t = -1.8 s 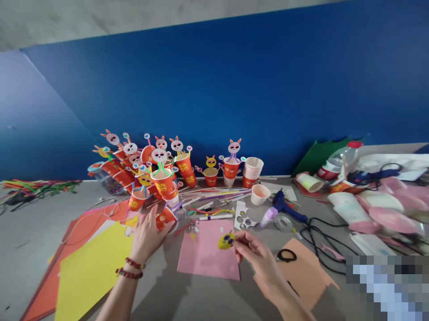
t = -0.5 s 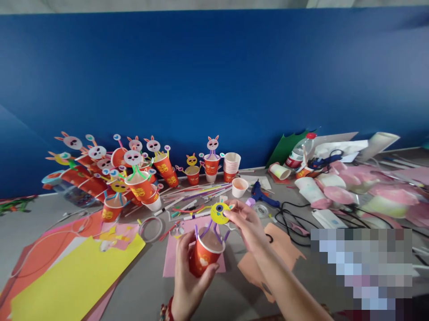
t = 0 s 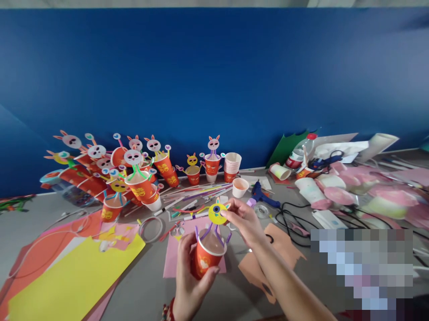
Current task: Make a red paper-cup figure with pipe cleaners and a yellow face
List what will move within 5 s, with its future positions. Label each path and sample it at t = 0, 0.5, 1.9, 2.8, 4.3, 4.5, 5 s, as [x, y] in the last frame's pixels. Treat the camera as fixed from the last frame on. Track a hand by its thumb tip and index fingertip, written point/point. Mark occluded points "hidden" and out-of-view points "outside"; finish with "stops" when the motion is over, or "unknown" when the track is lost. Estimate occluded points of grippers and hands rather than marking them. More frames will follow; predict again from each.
red paper cup with purple pipe cleaners: [208, 254] hidden [210, 280] [205, 280] [208, 275] [210, 274] [186, 239]
yellow paper bunny face: [218, 213] [217, 215] [213, 225] [213, 226] [211, 223] [211, 223] [222, 218]
right hand: [221, 211]/[226, 213] [219, 212]/[225, 214] [216, 223]/[221, 225] [214, 228]/[218, 224] [215, 224]/[214, 223] [217, 223]/[218, 224] [229, 220]/[232, 225]

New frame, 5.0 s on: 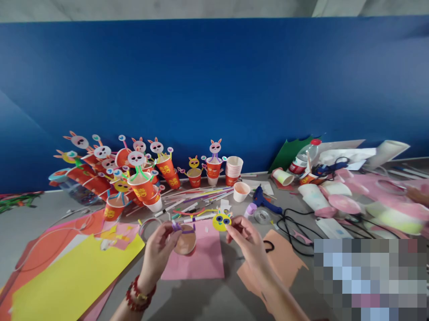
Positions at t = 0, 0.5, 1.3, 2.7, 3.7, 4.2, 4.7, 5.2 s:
red paper cup with purple pipe cleaners: [184, 242] [158, 236] hidden [122, 268] [149, 251] stops
yellow paper bunny face: [222, 222] [224, 230] [212, 244] [204, 254] stops
thin white tape roll: [150, 229] [150, 229] [150, 229] [148, 230] [205, 242] [207, 246] [202, 247] [202, 238]
left hand: [180, 230]/[180, 227] [155, 222]/[155, 221] unknown
right hand: [228, 224]/[231, 230] [229, 234]/[231, 239] [217, 245]/[221, 249] [164, 227]/[161, 228] [222, 255]/[221, 238] [222, 248]/[223, 244] [218, 250]/[219, 251] [218, 253]/[218, 256]

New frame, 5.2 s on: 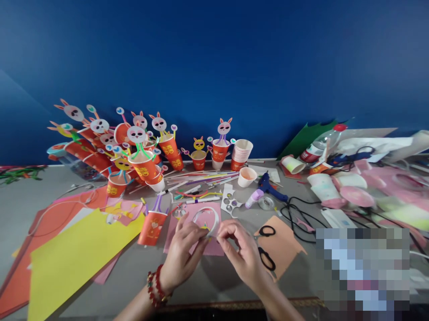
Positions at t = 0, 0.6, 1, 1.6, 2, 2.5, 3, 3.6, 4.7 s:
yellow paper bunny face: [206, 231] [206, 231] [206, 231] [206, 231] [206, 231] [202, 229] [192, 216] [202, 229] [205, 233]
thin white tape roll: [206, 222] [202, 224] [191, 217] [227, 230] [235, 231] stops
small strip of white tape: hidden [209, 236] [220, 237] [237, 203] [239, 206] [210, 213] [215, 203] [216, 204] [215, 207]
left hand: [204, 239]/[210, 238] [200, 235]/[210, 236] [185, 222]/[191, 225] [210, 245]/[217, 231] [206, 245]/[204, 226] [203, 233]/[204, 231] [186, 222]/[184, 223] [198, 230]/[202, 230] [155, 222]/[143, 206]
right hand: [221, 237]/[221, 240] [216, 235]/[216, 240] [233, 238]/[231, 242] [228, 245]/[236, 206] [234, 241]/[238, 211] [220, 241]/[214, 220] [209, 231]/[216, 207] [215, 230]/[218, 207] [215, 230]/[216, 210]

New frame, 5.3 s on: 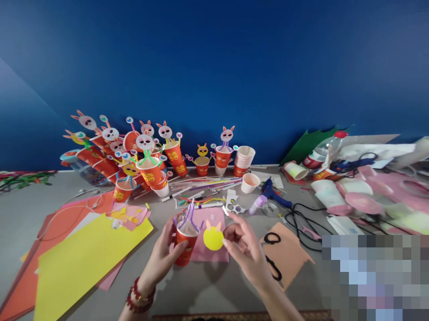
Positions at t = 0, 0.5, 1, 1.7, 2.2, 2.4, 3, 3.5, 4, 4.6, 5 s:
red paper cup with purple pipe cleaners: [166, 241] [177, 248] [204, 261] [208, 271] [211, 273] [211, 274] [212, 278] [211, 273] [210, 262] [211, 256] [213, 256]
small strip of white tape: [225, 211] [221, 215] [221, 204] [209, 235] [206, 232] [206, 231] [206, 231] hidden hidden hidden hidden
right hand: [226, 236]/[227, 213] [220, 232]/[219, 214] [210, 262]/[223, 208] [218, 230]/[220, 236] [213, 229]/[213, 235] [213, 229]/[214, 235] [214, 231]/[214, 235] [216, 230]/[219, 221] [216, 232]/[212, 234] stops

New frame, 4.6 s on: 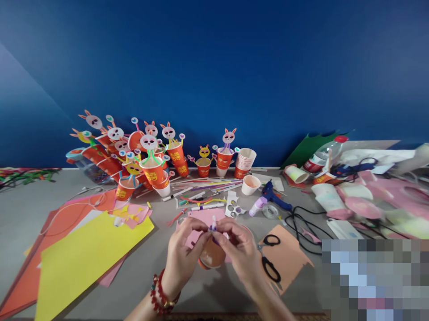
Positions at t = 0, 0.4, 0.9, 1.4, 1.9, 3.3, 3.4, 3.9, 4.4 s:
red paper cup with purple pipe cleaners: [212, 254] [214, 255] [210, 257] [212, 273] [212, 263] hidden hidden hidden hidden
left hand: [206, 231]/[207, 232] [206, 231]/[209, 233] [207, 233]/[213, 232] [210, 233]/[213, 225] [212, 236]/[214, 224] stops

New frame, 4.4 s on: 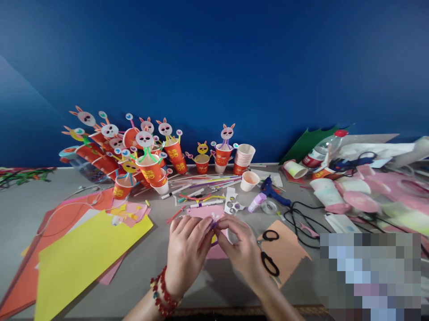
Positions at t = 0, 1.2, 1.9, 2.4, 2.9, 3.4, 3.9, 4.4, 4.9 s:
red paper cup with purple pipe cleaners: hidden [191, 262] [180, 273] [184, 271] [198, 267] [204, 287] [202, 283] [205, 261] [202, 259]
yellow paper bunny face: [214, 238] [214, 238] [207, 235] [205, 231] [210, 230] [216, 249] [223, 238] [210, 231] [217, 215]
left hand: [210, 229]/[214, 220] [190, 230]/[191, 223] [183, 236]/[183, 234] [187, 238]/[188, 236] [201, 243]/[203, 241] [207, 253]/[208, 251] [204, 242]/[204, 241] [210, 233]/[209, 230] [210, 227]/[207, 225]
right hand: [220, 229]/[217, 233] [235, 211]/[235, 217] [210, 243]/[213, 233] [209, 235]/[212, 229] [215, 237]/[218, 230] [220, 241]/[212, 233] [227, 233]/[227, 233] [220, 226]/[223, 230] [226, 213]/[229, 216]

